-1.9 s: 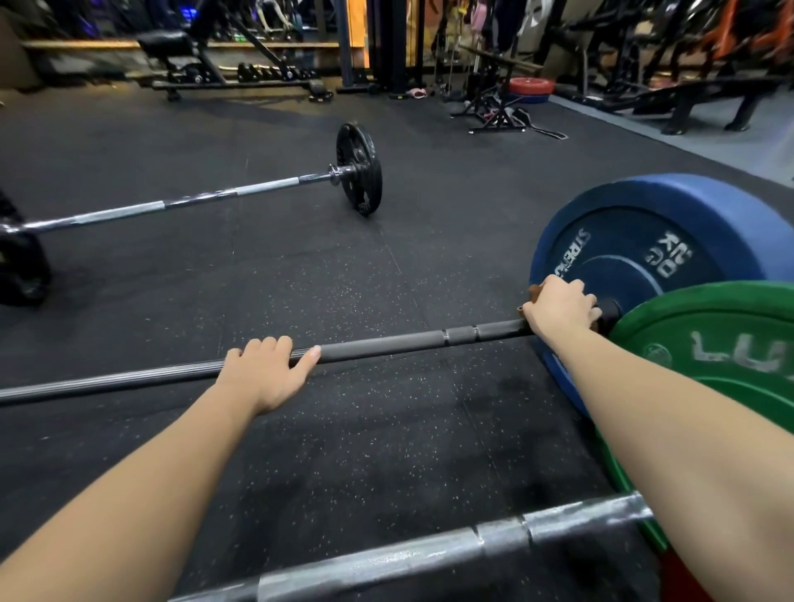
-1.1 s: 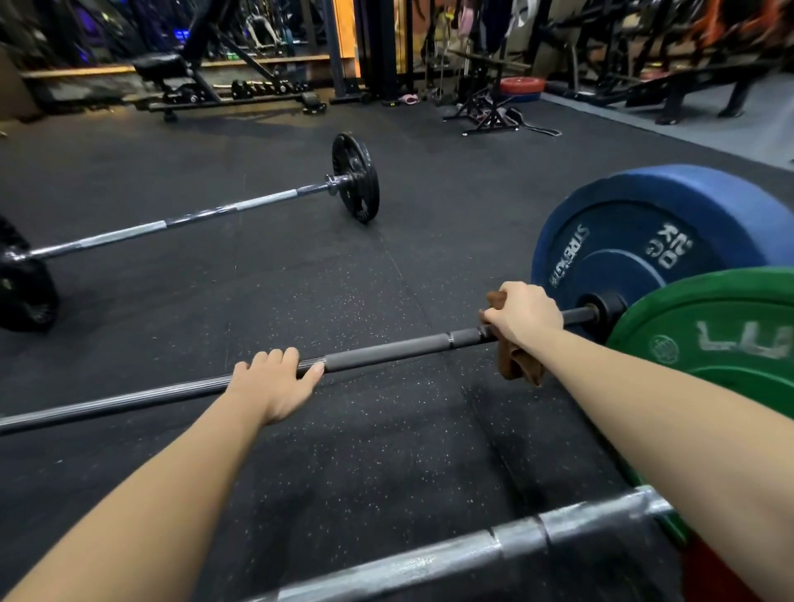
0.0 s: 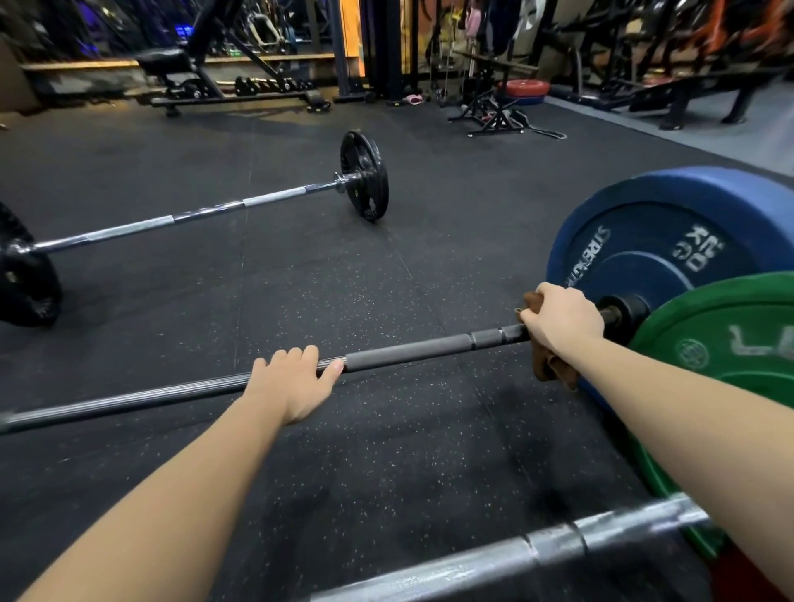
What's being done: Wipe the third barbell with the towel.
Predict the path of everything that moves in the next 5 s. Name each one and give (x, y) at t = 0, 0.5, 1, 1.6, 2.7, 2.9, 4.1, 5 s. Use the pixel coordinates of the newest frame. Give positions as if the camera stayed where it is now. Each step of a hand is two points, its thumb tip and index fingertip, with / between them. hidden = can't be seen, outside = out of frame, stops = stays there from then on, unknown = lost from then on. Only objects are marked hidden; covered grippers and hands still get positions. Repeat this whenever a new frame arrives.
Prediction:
brown towel: (546, 345) (549, 346) (499, 358) (450, 366) (430, 368) (399, 371) (344, 393) (288, 396)
left hand: (334, 362)/(309, 375) (336, 360)/(311, 368) (336, 359)/(312, 364) (335, 360)/(311, 362) (234, 375)/(225, 372) (233, 377)/(224, 374) (233, 374)/(218, 369) (208, 415)/(210, 372)
right hand: (526, 309)/(538, 304) (529, 307)/(545, 302) (478, 321)/(488, 315) (422, 335)/(432, 327) (399, 332)/(417, 328) (371, 335)/(387, 330) (316, 359)/(324, 352) (265, 361)/(275, 360)

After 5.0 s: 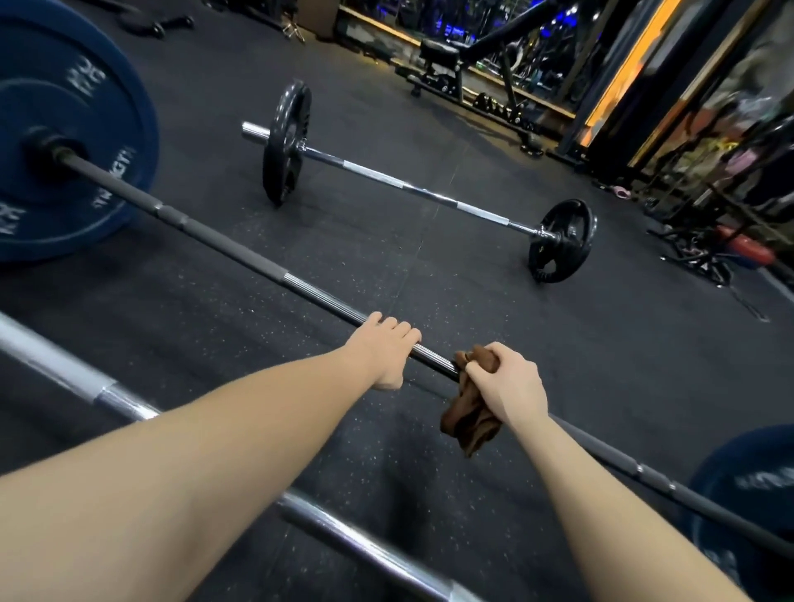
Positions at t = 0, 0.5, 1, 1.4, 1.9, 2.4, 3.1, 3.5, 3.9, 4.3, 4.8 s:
brown towel: (471, 402) (452, 394) (404, 341) (383, 334) (438, 360) (312, 295) (368, 331) (295, 283) (368, 330) (301, 288) (278, 276)
left hand: (396, 368)/(411, 335) (391, 357)/(418, 318) (414, 372)/(420, 296) (384, 324)/(374, 300) (416, 365)/(432, 330) (312, 271)/(305, 252) (381, 332)/(375, 300) (275, 279)/(288, 262) (347, 320)/(373, 299) (283, 279)/(297, 260) (257, 261)/(279, 241)
right hand: (473, 363)/(477, 367) (445, 367)/(448, 350) (407, 310)/(394, 319) (439, 341)/(452, 384) (454, 350)/(454, 379) (465, 365)/(458, 373) (467, 375)/(462, 367) (467, 374)/(462, 368) (466, 377)/(462, 371) (459, 362)/(461, 366) (345, 301)/(353, 315)

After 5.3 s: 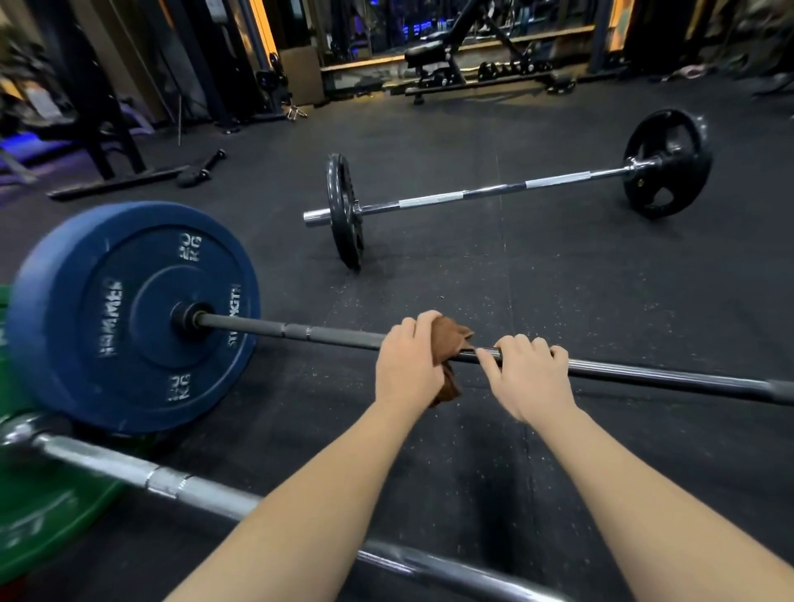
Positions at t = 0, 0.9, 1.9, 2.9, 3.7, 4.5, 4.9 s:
brown towel: (447, 351) (427, 344) (374, 332) (343, 337) (356, 335) (341, 328) (273, 335)
left hand: (428, 355)/(433, 315) (414, 355)/(422, 319) (381, 325)/(368, 316) (338, 363)/(347, 328) (341, 356)/(345, 334) (347, 349)/(359, 323) (259, 318)/(266, 311)
right hand: (484, 350)/(503, 354) (429, 369)/(455, 335) (443, 352)/(459, 351) (448, 352)/(460, 353) (450, 361)/(463, 351) (381, 361)/(406, 330) (380, 346)/(401, 341)

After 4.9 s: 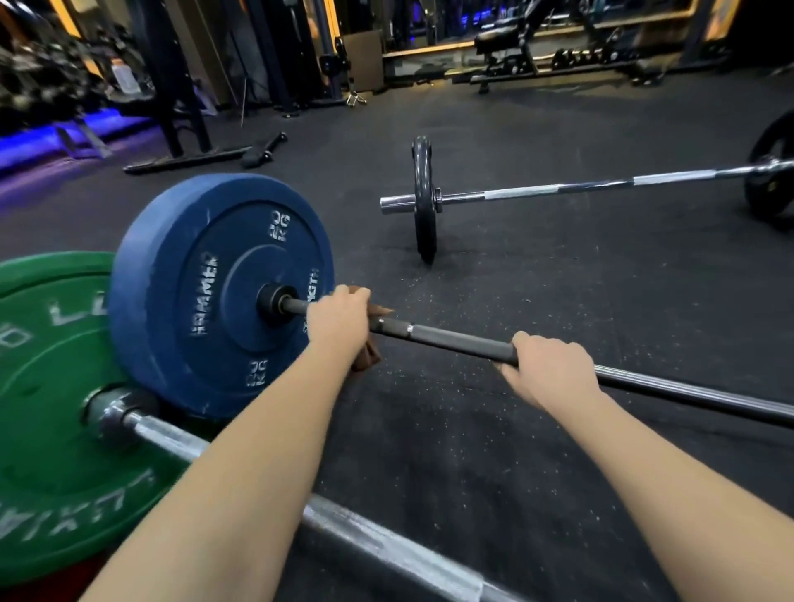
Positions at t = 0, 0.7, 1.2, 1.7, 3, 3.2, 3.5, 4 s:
brown towel: (368, 329) (406, 344) (363, 318) (359, 328) (358, 334) (374, 333) (424, 346) (397, 323)
left hand: (356, 310)/(362, 302) (389, 325)/(416, 319) (352, 322)/(368, 307) (335, 313)/(354, 290) (338, 325)/(351, 295) (363, 336)/(378, 303) (408, 329)/(417, 300) (384, 310)/(389, 288)
right hand: (495, 355)/(521, 352) (515, 355)/(518, 350) (519, 360)/(524, 353) (517, 362)/(521, 355) (529, 375)/(531, 366) (532, 378)/(533, 368) (518, 357)/(524, 357) (534, 387)/(527, 364)

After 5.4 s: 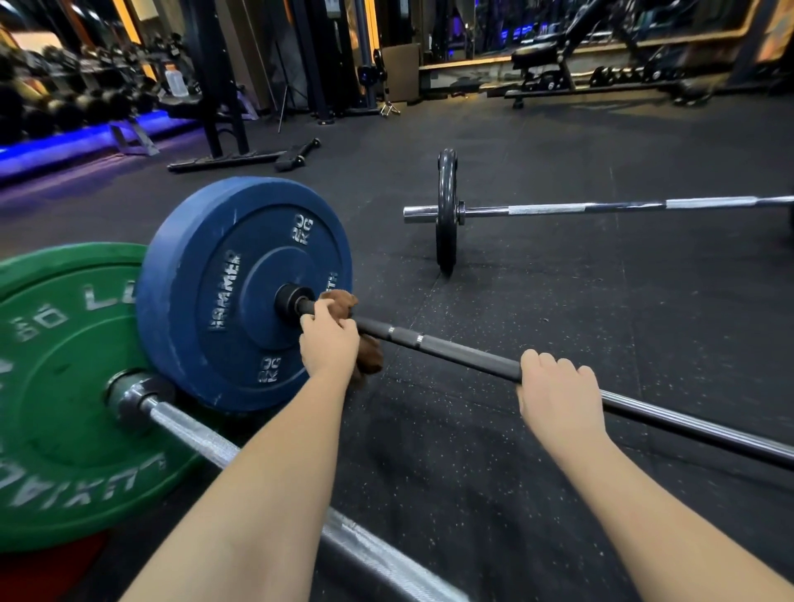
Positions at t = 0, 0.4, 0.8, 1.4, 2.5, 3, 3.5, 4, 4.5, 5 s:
brown towel: (354, 331) (352, 385) (343, 339) (367, 352) (375, 343) (354, 340) (386, 348) (413, 361) (394, 352) (414, 361)
left hand: (341, 321)/(334, 306) (331, 365)/(323, 366) (329, 334)/(329, 326) (342, 348)/(339, 328) (357, 328)/(357, 338) (386, 312)/(337, 335) (410, 315)/(366, 343) (431, 332)/(395, 349) (417, 323)/(373, 344) (438, 335)/(396, 353)
right hand: (542, 403)/(540, 388) (542, 403)/(538, 386) (532, 388)/(540, 383) (522, 376)/(534, 376) (517, 374)/(534, 373) (521, 375)/(535, 374) (524, 376)/(534, 374) stops

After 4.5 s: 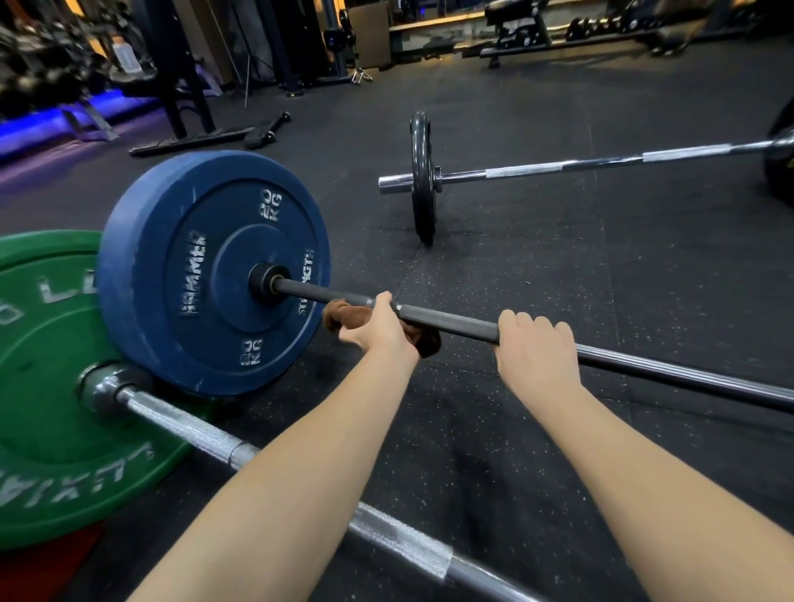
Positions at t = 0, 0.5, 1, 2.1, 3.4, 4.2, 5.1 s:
brown towel: (373, 324) (394, 332) (435, 345) (514, 369) (616, 389) (712, 420) (748, 430)
left hand: (394, 293)/(352, 318) (416, 304)/(376, 325) (457, 311)/(423, 336) (521, 328)/(489, 350) (613, 345)/(575, 366) (707, 363)/(654, 384) (750, 365)/(687, 389)
right hand: (507, 340)/(513, 336) (508, 338)/(514, 335) (510, 344)/(514, 338) (655, 371)/(660, 369) outside outside outside

